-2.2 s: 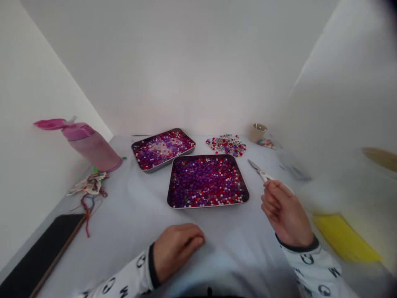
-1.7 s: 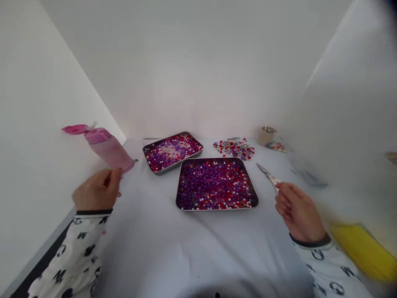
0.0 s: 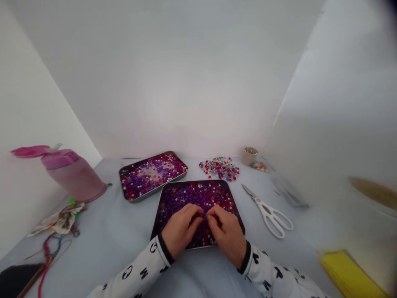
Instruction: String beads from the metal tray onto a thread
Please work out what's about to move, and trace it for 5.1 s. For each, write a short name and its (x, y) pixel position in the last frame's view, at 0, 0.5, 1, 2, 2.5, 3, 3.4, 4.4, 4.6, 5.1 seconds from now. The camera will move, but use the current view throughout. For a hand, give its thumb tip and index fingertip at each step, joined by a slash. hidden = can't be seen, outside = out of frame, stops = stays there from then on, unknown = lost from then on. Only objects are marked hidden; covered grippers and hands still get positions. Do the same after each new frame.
thin clear beading thread: (206, 215) (206, 217) (210, 219) (210, 219) (209, 219) (210, 220) (208, 221) (208, 224) (210, 223) (211, 227)
small purple bead: (204, 214) (203, 214) (203, 216) (204, 215) (205, 218) (206, 219) (206, 224) hidden hidden hidden
left hand: (199, 217)/(203, 215) (204, 215)/(204, 212) (204, 216)/(206, 214) (203, 216)/(205, 214) (204, 217)/(204, 216) (206, 220)/(205, 216) (203, 223)/(205, 228) (206, 225)/(208, 222) (205, 232)/(209, 223) (5, 297)/(12, 279)
right hand: (211, 217)/(207, 222) (212, 217)/(209, 223) (215, 221)/(211, 227) (215, 221)/(212, 226) (214, 222)/(211, 226) (215, 223)/(211, 227) (214, 224)/(210, 228) (213, 226)/(210, 228) (214, 226)/(213, 227) (214, 228)/(215, 228)

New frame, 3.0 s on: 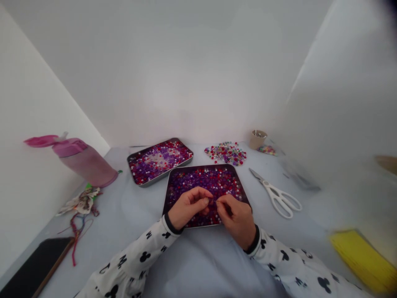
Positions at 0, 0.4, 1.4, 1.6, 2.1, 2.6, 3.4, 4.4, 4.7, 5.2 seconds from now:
thin clear beading thread: (215, 201) (213, 203) (214, 205) (216, 204) (217, 207) (217, 207) (216, 208) (219, 200) (221, 196) (223, 193)
left hand: (212, 201)/(211, 198) (209, 205)/(211, 208) (212, 206)/(214, 203) (211, 212)/(215, 205) (41, 264)/(44, 250) (46, 287)/(19, 282) (46, 284)/(14, 272) (188, 193)/(195, 189) (200, 196)/(204, 197) (204, 193)/(207, 196)
right hand: (221, 204)/(217, 208) (220, 205)/(216, 208) (218, 207)/(216, 209) (220, 207)/(219, 208) (220, 209)/(220, 209) (219, 209)/(220, 209) (219, 209)/(220, 209) (222, 202)/(220, 205) (224, 195)/(223, 201) (229, 191)/(224, 199)

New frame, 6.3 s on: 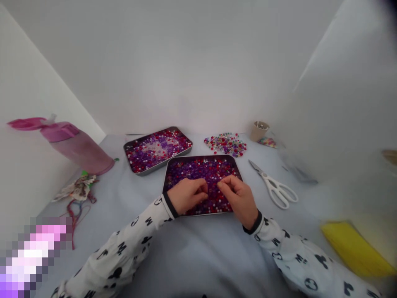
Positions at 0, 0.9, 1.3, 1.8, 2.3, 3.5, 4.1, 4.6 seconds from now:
thin clear beading thread: (218, 184) (218, 190) (217, 191) (217, 191) (214, 192) (209, 187) (211, 191) (215, 190)
left hand: (208, 197)/(207, 196) (213, 187)/(214, 183) (214, 189)/(213, 186) (215, 189)/(212, 188) (216, 190)/(213, 189) (212, 185)/(209, 183) (211, 185)/(210, 186) (212, 185)/(212, 185)
right hand: (220, 185)/(221, 190) (221, 193)/(221, 198) (221, 193)/(219, 197) (222, 193)/(220, 196) (219, 195)/(216, 199) (209, 190)/(214, 197) (214, 192)/(216, 197) (218, 192)/(218, 197)

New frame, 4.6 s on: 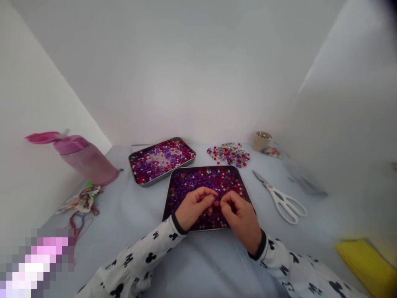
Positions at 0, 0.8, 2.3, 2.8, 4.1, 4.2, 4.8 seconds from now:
right hand: (224, 205)/(224, 210) (223, 205)/(220, 211) (226, 208)/(225, 214) (226, 208)/(226, 214) (226, 208)/(225, 212) (226, 208)/(225, 212) (224, 208)/(220, 199)

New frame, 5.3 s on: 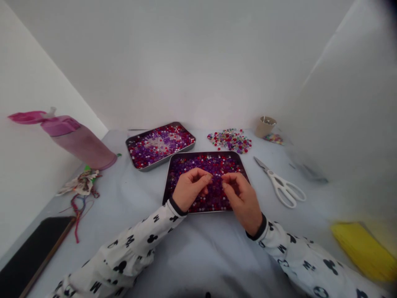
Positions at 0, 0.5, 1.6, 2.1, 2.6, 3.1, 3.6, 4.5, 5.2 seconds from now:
thin clear beading thread: (217, 176) (219, 183) (203, 177) (223, 185) (222, 186) (219, 186) (221, 184) stops
small purple bead: hidden hidden hidden hidden hidden (214, 176) (218, 181) stops
left hand: (213, 176)/(211, 180) (217, 181)/(216, 187) (178, 169)/(179, 172) (197, 171)/(201, 173) (207, 177)/(208, 176) (211, 178)/(213, 175) (220, 181)/(219, 179) (221, 184)/(222, 181) (221, 182)/(222, 184)
right hand: (226, 185)/(222, 180) (222, 186)/(220, 188) (230, 189)/(227, 189) (230, 189)/(225, 189) (229, 191)/(224, 190) (225, 190)/(219, 189) (224, 187)/(223, 194) stops

